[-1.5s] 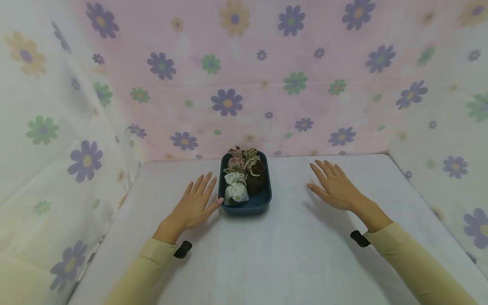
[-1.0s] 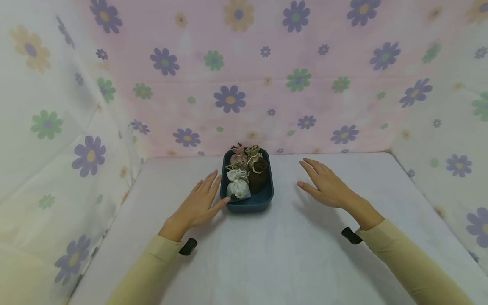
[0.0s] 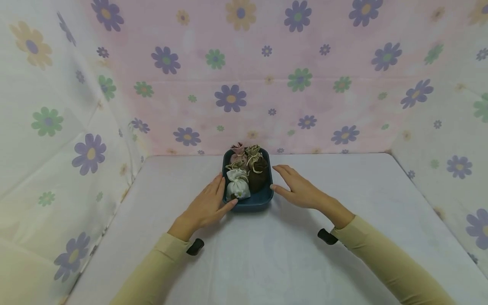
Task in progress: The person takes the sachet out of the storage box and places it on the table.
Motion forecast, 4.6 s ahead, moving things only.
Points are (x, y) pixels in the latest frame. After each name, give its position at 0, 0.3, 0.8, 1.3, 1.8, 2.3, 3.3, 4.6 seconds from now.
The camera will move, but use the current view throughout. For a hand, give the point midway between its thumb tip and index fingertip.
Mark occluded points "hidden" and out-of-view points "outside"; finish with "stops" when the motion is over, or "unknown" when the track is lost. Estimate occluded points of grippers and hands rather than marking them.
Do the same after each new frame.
white drawstring sachet: (238, 186) (238, 186) (238, 186) (238, 186) (238, 186) (236, 186) (241, 180) (263, 171)
right hand: (266, 176) (260, 178) (251, 181) (242, 180) (235, 181) (233, 184) (239, 174) (261, 166)

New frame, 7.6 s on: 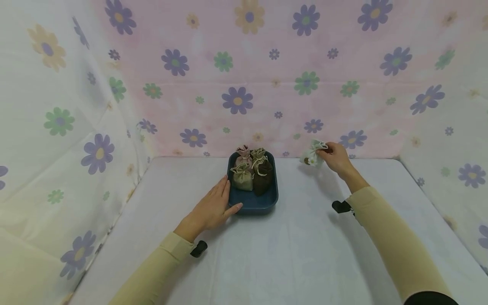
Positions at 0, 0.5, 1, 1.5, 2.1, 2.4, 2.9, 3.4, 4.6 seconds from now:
right hand: (312, 150) (314, 153) (317, 154) (323, 158) (317, 164) (312, 166) (302, 168) (292, 170) (268, 170)

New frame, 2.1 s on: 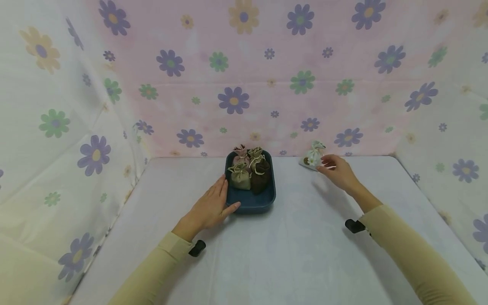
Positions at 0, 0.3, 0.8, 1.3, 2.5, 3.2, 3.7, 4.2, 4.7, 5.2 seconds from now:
right hand: (314, 163) (308, 165) (299, 167) (289, 169) (266, 169) (257, 169) (253, 169) (252, 169) (254, 167) (255, 165)

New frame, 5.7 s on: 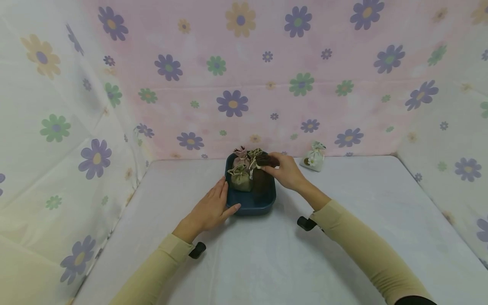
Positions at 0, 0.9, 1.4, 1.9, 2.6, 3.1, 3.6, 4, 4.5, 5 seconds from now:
dark brown drawstring sachet: (262, 176) (272, 166) (281, 160) (286, 157) stops
right hand: (258, 163) (268, 155) (278, 148) (283, 146) (287, 149) (287, 152) (288, 153) (292, 156) (288, 159) (280, 165)

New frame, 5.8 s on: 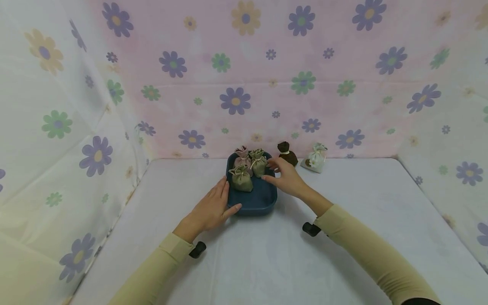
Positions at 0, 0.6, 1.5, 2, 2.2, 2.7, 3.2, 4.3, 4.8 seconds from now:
olive green drawstring sachet: (242, 180) (242, 180) (242, 180) (241, 181) (242, 181) (243, 180) (245, 178) (260, 174) (267, 171)
right hand: (260, 169) (246, 170) (239, 171) (237, 173) (236, 176) (238, 173) (241, 173) (257, 165) (267, 164)

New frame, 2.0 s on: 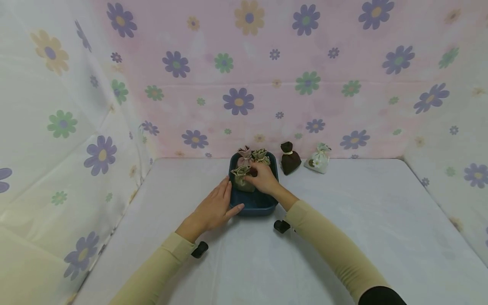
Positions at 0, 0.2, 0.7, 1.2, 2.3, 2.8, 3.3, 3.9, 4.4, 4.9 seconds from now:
olive green drawstring sachet: (244, 180) (244, 180) (246, 179) (248, 177) (262, 173) (270, 170) (285, 169) (299, 167) (305, 169) (307, 172)
right hand: (239, 173) (239, 175) (241, 172) (244, 172) (260, 164) (270, 163) (282, 161) (297, 159) (305, 161) (306, 164)

